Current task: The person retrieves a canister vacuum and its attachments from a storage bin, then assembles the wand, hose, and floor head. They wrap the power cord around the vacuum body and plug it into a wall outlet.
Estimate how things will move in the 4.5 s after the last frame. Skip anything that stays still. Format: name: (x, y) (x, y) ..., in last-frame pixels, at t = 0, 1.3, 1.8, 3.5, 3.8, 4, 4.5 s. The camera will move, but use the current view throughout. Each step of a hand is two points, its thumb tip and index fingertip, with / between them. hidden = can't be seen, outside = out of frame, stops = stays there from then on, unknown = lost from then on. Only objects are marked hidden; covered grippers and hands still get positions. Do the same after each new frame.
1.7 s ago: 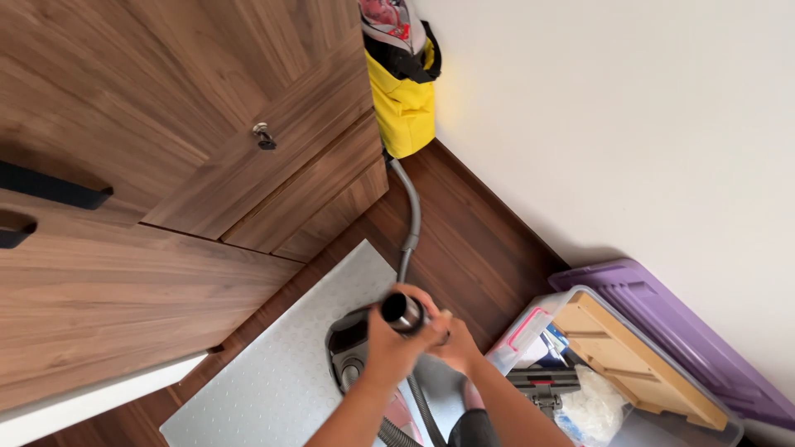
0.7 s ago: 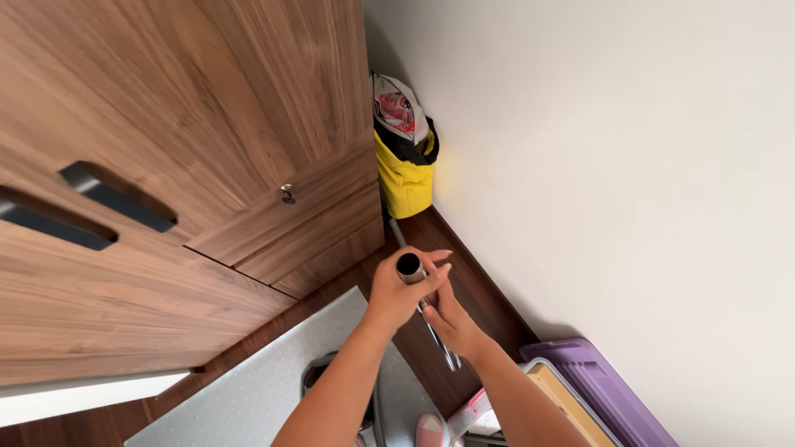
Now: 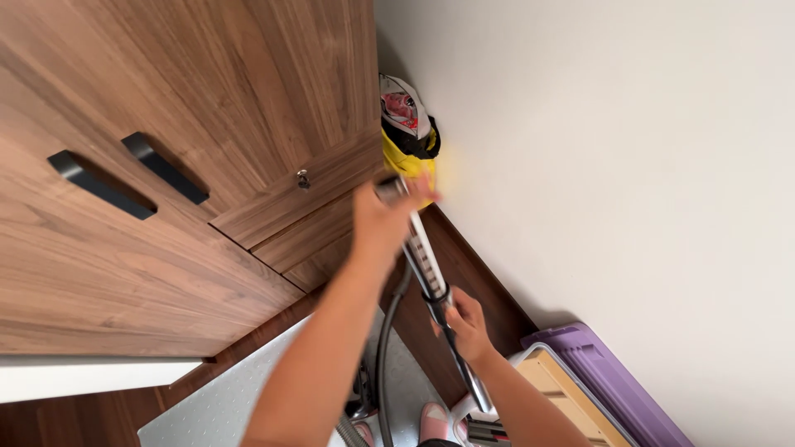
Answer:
chrome telescopic wand: (435, 292) (441, 290) (347, 238) (389, 283) (395, 246) (401, 235) (373, 200)
grey vacuum hose with handle: (381, 366) (381, 366) (381, 366) (394, 284) (397, 273) (405, 255) (400, 219)
left hand: (436, 186)/(424, 173) (460, 223)/(445, 238) (384, 235)/(369, 245) (358, 290)/(360, 296) (388, 251)/(388, 262) (400, 239)/(393, 248) (398, 188)/(390, 201)
right hand: (447, 309)/(436, 312) (432, 324)/(442, 305) (415, 304)/(422, 285) (407, 269)/(407, 258) (414, 268)/(414, 260) (427, 265)/(423, 254) (472, 230)/(494, 214)

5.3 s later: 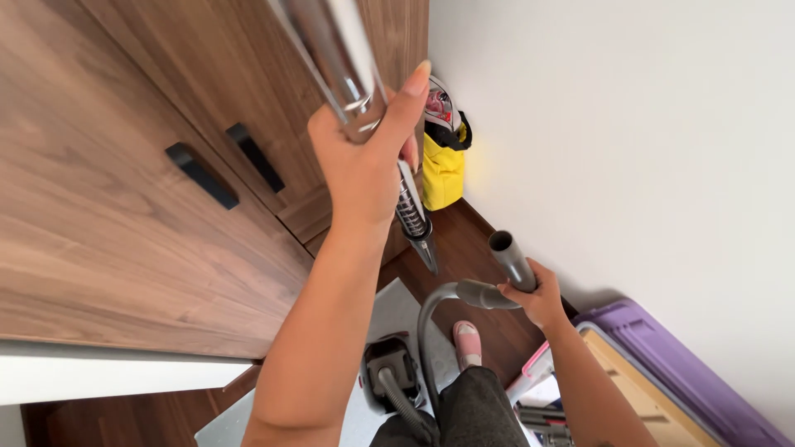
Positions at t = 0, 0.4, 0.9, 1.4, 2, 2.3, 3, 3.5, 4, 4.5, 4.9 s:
chrome telescopic wand: (412, 217) (412, 247) (536, 205) (526, 237) (556, 124) (511, 51) (525, 52) (533, 54) (546, 72) (548, 74) (560, 77)
grey vacuum hose with handle: (425, 348) (422, 436) (505, 437) (506, 443) outside hidden outside outside outside outside outside
left hand: (424, 75)/(401, 141) (396, 36)/(379, 87) (604, 169)/(571, 182) outside/(550, 12) (569, 209)/(543, 197) (552, 101)/(530, 78) (580, 68)/(553, 63) (587, 84)/(559, 72) (590, 162)/(564, 153) (582, 230)/(563, 218) (574, 239)/(556, 234)
right hand: (501, 288)/(512, 283) (500, 326)/(511, 325) (487, 321)/(491, 273) (486, 337)/(473, 296) (496, 315)/(483, 267) (496, 319)/(514, 324) (500, 318)/(516, 321) (512, 319)/(528, 321) (502, 325)/(514, 323) (498, 381)/(509, 376) (482, 371)/(507, 389)

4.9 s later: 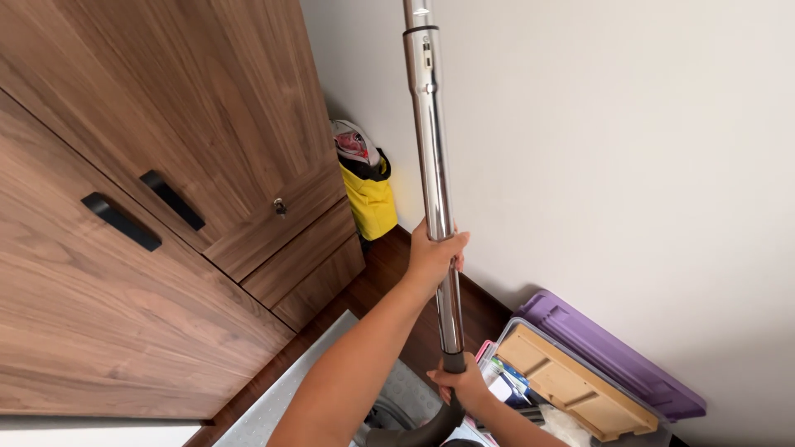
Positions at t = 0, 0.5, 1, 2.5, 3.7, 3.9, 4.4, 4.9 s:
chrome telescopic wand: (426, 106) (463, 130) (433, 152) (489, 297) (514, 394) (531, 389) (533, 371) (529, 395)
grey vacuum hose with handle: (391, 428) (409, 425) (406, 420) (372, 342) stops
grey vacuum floor head: (507, 421) (507, 421) (507, 421) (507, 421) (507, 421) (507, 421) (507, 421) (493, 409)
left hand: (468, 235)/(453, 233) (487, 282)/(469, 276) (477, 267)/(459, 266) (483, 339)/(477, 321) (539, 395)/(527, 389) (553, 389)/(537, 383) (545, 387)/(537, 390) (541, 397)/(537, 397)
right hand: (425, 374)/(449, 386) (425, 386)/(442, 385) (432, 401)/(453, 404) (442, 313)/(454, 308) outside/(565, 436) outside/(545, 439) outside/(503, 441) outside

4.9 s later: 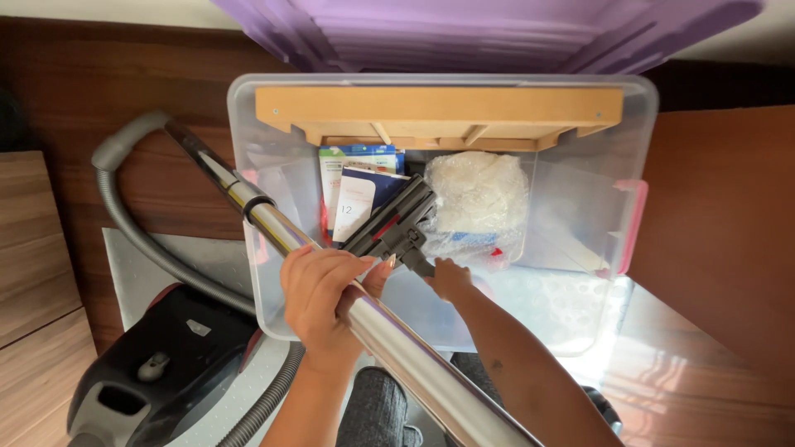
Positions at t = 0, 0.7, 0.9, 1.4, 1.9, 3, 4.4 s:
grey vacuum floor head: (395, 226) (243, 191) hidden hidden hidden hidden hidden
right hand: (422, 279)/(436, 263) outside/(387, 389) unknown

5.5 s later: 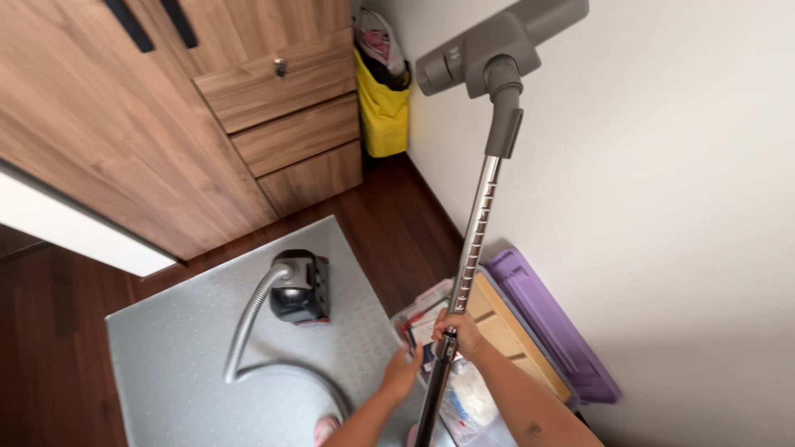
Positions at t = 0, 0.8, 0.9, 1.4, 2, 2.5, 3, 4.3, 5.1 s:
chrome telescopic wand: (455, 317) (410, 275) (402, 264) (366, 310) (383, 313) (393, 299) (391, 276) (460, 354) (400, 278)
grey vacuum hose with handle: (255, 369) (134, 342) (119, 346) (95, 341) (156, 348) (125, 333) (40, 221) (284, 201) (318, 289)
grey vacuum floor head: (499, 52) (424, 129) (399, 157) (328, 250) (376, 248) (374, 243) (366, 241) (372, 222) (378, 200)
left hand: (424, 343)/(416, 348) (337, 404)/(321, 409) (332, 386)/(322, 389) (343, 373)/(333, 350) (342, 370)/(335, 351) (293, 397)/(296, 385) (317, 279)/(328, 275) (460, 295)/(492, 282) (454, 337)/(474, 329)
right hand: (436, 324)/(441, 327) (345, 325)/(353, 309) (327, 322)/(338, 325) (340, 327)/(339, 339) (358, 327)/(344, 342) (370, 304)/(355, 311) (327, 283)/(326, 284) (523, 369)/(509, 362) (539, 402)/(529, 406)

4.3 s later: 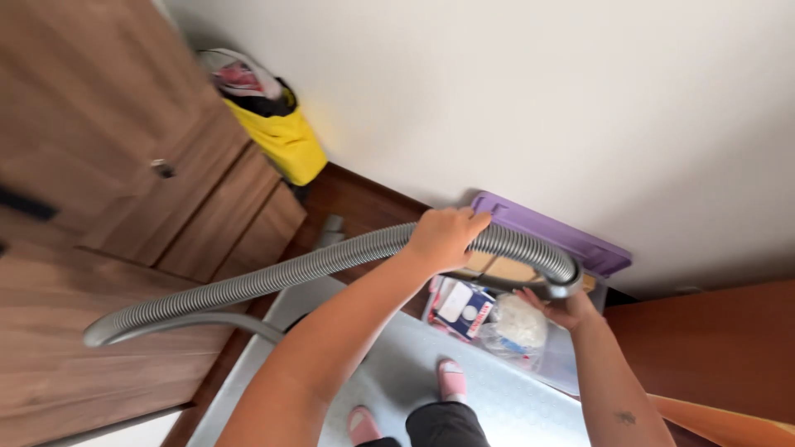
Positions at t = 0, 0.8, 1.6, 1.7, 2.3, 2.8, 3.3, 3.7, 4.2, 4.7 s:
chrome telescopic wand: (478, 279) (386, 252) (374, 254) stops
grey vacuum hose with handle: (236, 289) (330, 335) outside outside outside outside (220, 349) (225, 351) (289, 395) (349, 374)
grey vacuum floor head: (332, 232) (321, 206) (290, 209) stops
black canister vacuum body: (300, 325) (300, 325) (300, 325) (300, 325) (300, 325) (300, 325) (300, 325) (283, 310) (315, 305) (353, 299)
left hand: (464, 250)/(486, 221) (476, 283)/(488, 263) (396, 275)/(387, 267) (368, 289)/(360, 281) (245, 368)/(241, 356) (230, 370)/(226, 360) (223, 368)/(222, 359) (231, 365)/(230, 354) (250, 359)/(246, 354) (298, 347)/(288, 344)
right hand: (550, 268)/(533, 269) (575, 282)/(569, 291) (444, 230)/(445, 218) (423, 241)/(424, 227) (306, 316)/(311, 288) (304, 318)/(306, 298) (280, 323)/(297, 306) (252, 323)/(278, 308) (322, 306)/(340, 284) (399, 296)/(410, 283)

